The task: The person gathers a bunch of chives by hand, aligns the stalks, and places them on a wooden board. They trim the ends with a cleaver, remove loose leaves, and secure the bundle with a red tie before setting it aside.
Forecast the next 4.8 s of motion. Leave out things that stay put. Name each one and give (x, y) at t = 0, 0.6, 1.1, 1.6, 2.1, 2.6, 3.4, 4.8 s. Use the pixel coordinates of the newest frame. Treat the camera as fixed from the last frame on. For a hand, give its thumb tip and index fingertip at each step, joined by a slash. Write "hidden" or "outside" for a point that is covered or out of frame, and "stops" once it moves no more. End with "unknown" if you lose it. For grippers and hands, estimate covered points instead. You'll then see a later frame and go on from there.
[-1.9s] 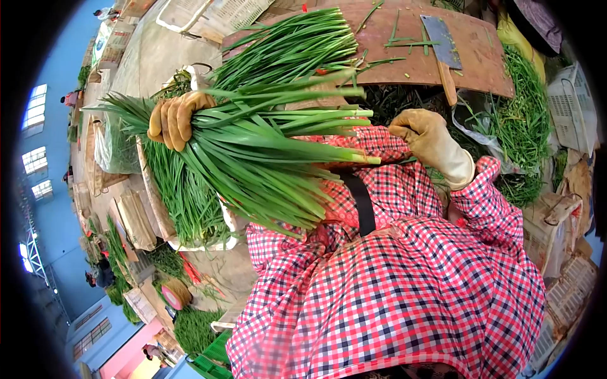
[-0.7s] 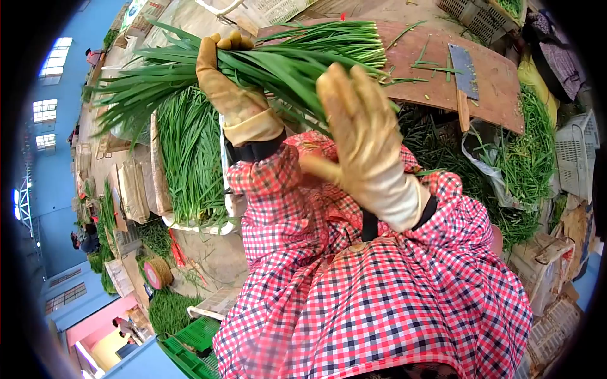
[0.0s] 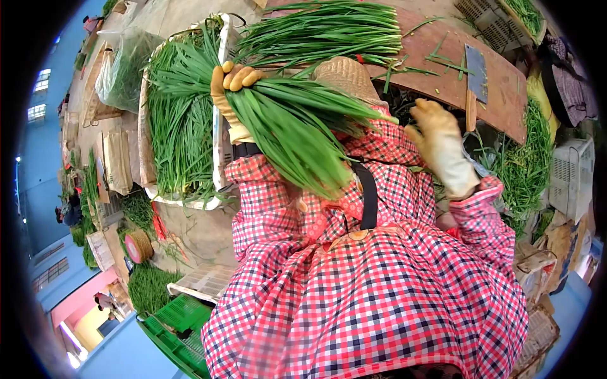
bunch of green chives: (270, 114) (230, 140) (224, 122) (220, 108) (229, 88) (270, 75) outside (330, 20)
left hand: (214, 69)/(222, 71) (152, 147)/(158, 143) (156, 106)/(161, 97) (149, 101)/(151, 86) (163, 84)/(166, 61) (151, 80)/(150, 56) (428, 147)/(433, 135) (380, 60)/(383, 8)
right hand: (409, 123)/(412, 99) (330, 55)/(307, 71) (295, 174)/(278, 106) (276, 156)/(265, 112) (289, 145)/(281, 116) (373, 120)/(356, 94) (370, 3)/outside (406, 41)/(398, 27)

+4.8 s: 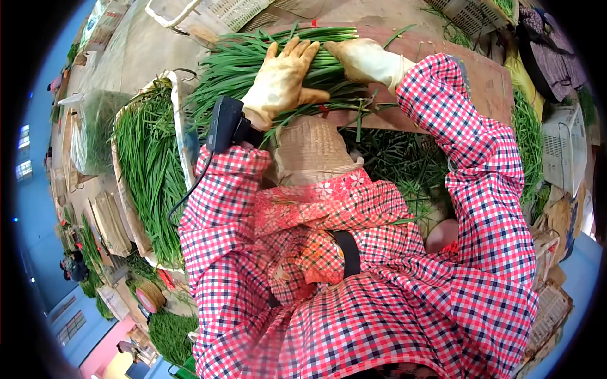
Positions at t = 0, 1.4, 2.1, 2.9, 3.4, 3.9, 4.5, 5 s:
bunch of green chives: (266, 66) (258, 78) (268, 77) (267, 76) (284, 69) (286, 68) (282, 74) (278, 65)
red plastic tie: (323, 108) (323, 108) (323, 108) (323, 108) (323, 108) (323, 108) (331, 96) (314, 71)
left hand: (322, 96)/(314, 39) (310, 79)/(310, 58) (312, 71)/(319, 48) (306, 75)/(321, 39) (317, 84)/(322, 41) (322, 82)/(324, 38) (318, 83)/(320, 38) (316, 66)/(314, 46)
right hand: (347, 64)/(336, 51) (299, 35)/(302, 30) (312, 13)/(321, 12) (327, 45)/(331, 44) (351, 109)/(355, 106) (408, 46)/(401, 36) (331, 117)/(329, 109) (318, 87)/(313, 77)

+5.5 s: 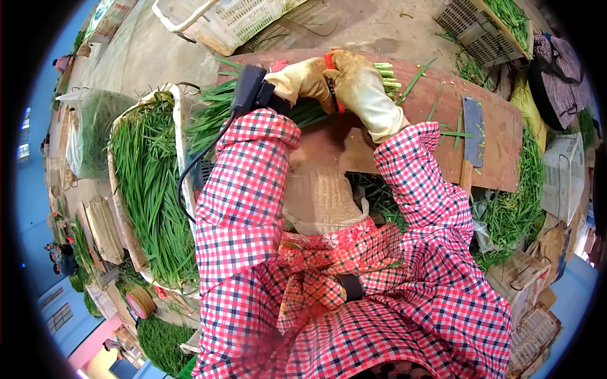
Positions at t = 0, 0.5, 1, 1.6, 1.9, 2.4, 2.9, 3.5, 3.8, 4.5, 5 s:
bunch of green chives: (289, 99) (283, 101) (283, 101) (283, 101) (283, 101) (288, 132) (296, 123) (298, 116) (293, 122) (291, 123) (283, 130)
red plastic tie: (333, 83) (336, 90) (332, 84) (340, 89) (340, 95) (336, 112) (330, 92) (330, 90) (323, 99) (328, 108) (331, 113)
left hand: (334, 104)/(338, 84) (328, 62)/(324, 54) (327, 60)/(321, 62) (329, 67)/(322, 68) (330, 71)/(324, 69) (334, 94)/(327, 95) (329, 94)/(325, 93) (332, 88)/(331, 88) (335, 97)/(331, 95) (335, 97)/(334, 94) (352, 107)/(349, 99)
right hand: (324, 71)/(333, 60) (331, 65)/(329, 60) (331, 60)/(335, 50) (334, 50)/(331, 47) (328, 55)/(330, 51) (337, 108)/(342, 109) (337, 102)/(339, 97) (330, 94)/(336, 89) (329, 108)/(328, 100) (318, 123)/(315, 119) (384, 154)/(378, 140)

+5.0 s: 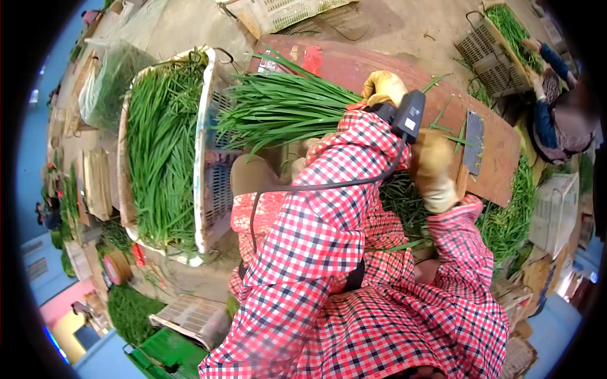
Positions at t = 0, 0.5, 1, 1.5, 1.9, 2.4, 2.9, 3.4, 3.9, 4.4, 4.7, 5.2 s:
bunch of green chives: (313, 106) (310, 107) (306, 106) (316, 106) (320, 101) (318, 106) (322, 106) (318, 104) (324, 105) (328, 101) (330, 97) (323, 101)
red plastic tie: (355, 106) (360, 113) (370, 121) (376, 99) (364, 129) (365, 121) (364, 115) (364, 115) (364, 115) hidden hidden hidden
left hand: (377, 104)/(375, 96) (387, 121)/(385, 116) (403, 127)/(400, 127) (370, 102)/(369, 100) (368, 85)/(371, 83) (371, 111)/(369, 101) (365, 89)/(355, 87) (364, 89)/(357, 86) (365, 86)/(355, 78) (375, 133)/(392, 86) (376, 126)/(388, 90) (368, 128)/(374, 103)
right hand: (407, 139)/(403, 127) (356, 122)/(353, 102) (349, 101)/(355, 99) (377, 91)/(380, 92) (365, 116)/(369, 114) (374, 90)/(370, 85) (406, 113)/(406, 96) (394, 108)/(398, 107) (427, 174)/(430, 169) (401, 122)/(409, 134) (429, 128)/(431, 126) (408, 140)/(412, 138)

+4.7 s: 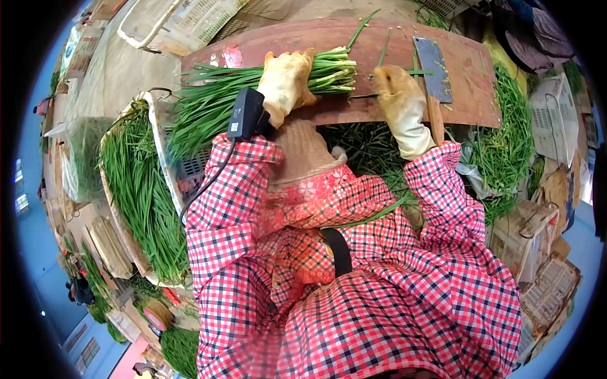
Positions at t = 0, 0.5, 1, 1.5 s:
left hand: (313, 96)/(310, 54) (304, 102)/(300, 74) (307, 101)/(302, 73) (301, 106)/(297, 53)
right hand: (370, 74)/(374, 70) (354, 96)/(358, 92) (365, 110)/(373, 107) (340, 160)/(344, 150)

